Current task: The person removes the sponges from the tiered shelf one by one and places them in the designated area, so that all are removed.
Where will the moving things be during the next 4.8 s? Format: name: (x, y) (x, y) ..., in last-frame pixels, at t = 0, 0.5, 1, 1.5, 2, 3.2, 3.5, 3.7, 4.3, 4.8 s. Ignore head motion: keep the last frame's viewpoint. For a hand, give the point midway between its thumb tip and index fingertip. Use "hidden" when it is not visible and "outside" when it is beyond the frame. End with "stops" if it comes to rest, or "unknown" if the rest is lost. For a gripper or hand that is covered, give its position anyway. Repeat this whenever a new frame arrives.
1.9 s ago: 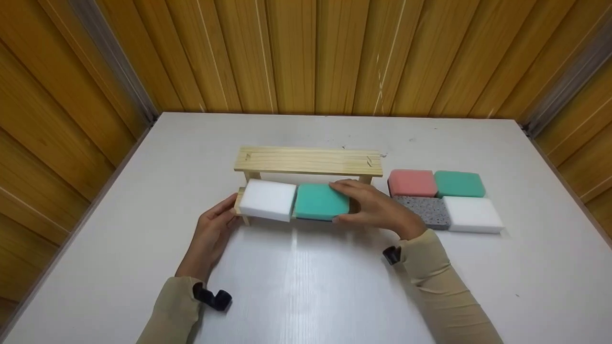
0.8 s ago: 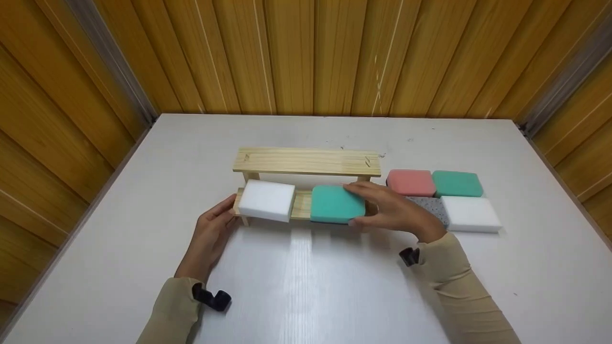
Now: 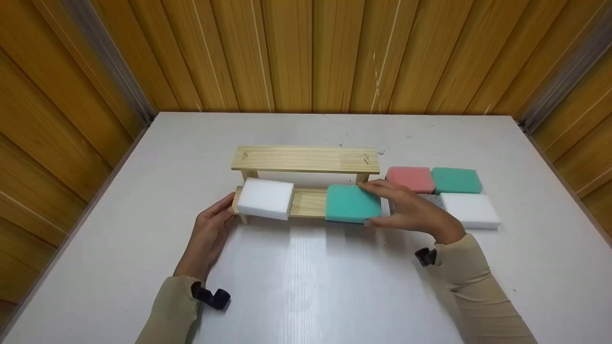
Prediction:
green sponge: (353, 204) (368, 205) (378, 207) (388, 211) (398, 218) (416, 227) (420, 230) (422, 232) (426, 235) (426, 237)
right hand: (368, 208) (382, 209) (392, 211) (401, 215) (408, 221) (427, 231) (431, 235) (431, 236) (435, 239) (434, 241)

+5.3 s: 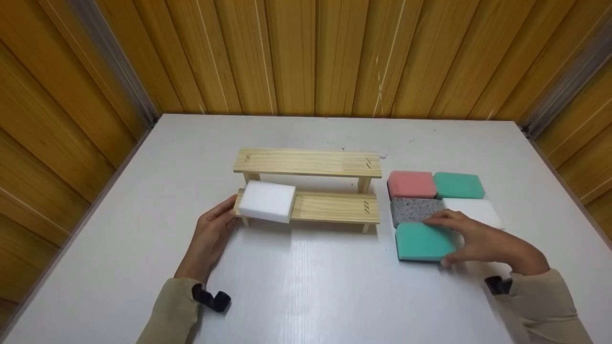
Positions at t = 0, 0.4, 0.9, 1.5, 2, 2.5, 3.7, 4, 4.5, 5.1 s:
right hand: (436, 247) (436, 246) (435, 246) (434, 238) (424, 218) (406, 209) (345, 199) (334, 198) (310, 199) (286, 202)

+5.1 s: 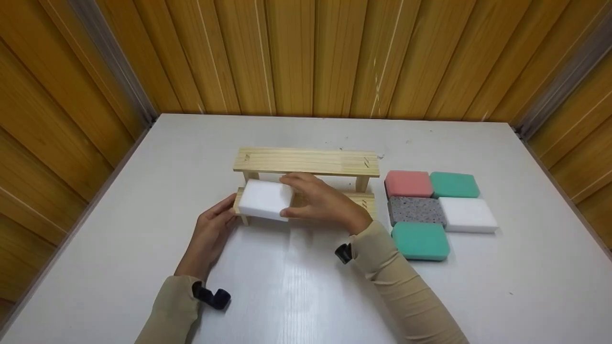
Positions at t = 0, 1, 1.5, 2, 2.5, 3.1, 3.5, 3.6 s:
white sponge: (266, 200) (264, 199) (267, 205) (276, 207) (291, 208) (316, 206) (333, 205) (342, 204)
right hand: (286, 201) (268, 204) (273, 208) (282, 214) (298, 215) (325, 211) (342, 209) (351, 209)

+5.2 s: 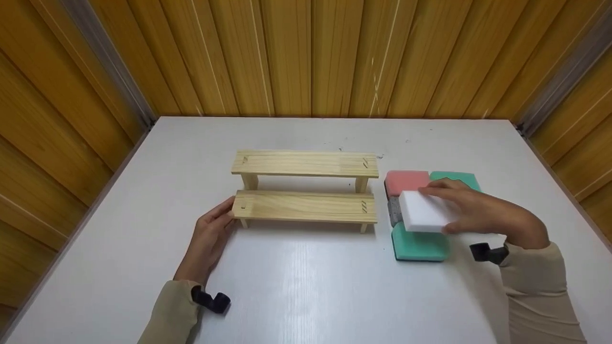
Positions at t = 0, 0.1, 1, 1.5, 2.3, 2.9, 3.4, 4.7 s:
white sponge: (428, 211) (433, 212) (476, 230) (481, 237) (478, 246) stops
right hand: (437, 214) (442, 215) (484, 234) (492, 242) (489, 250) (482, 250) stops

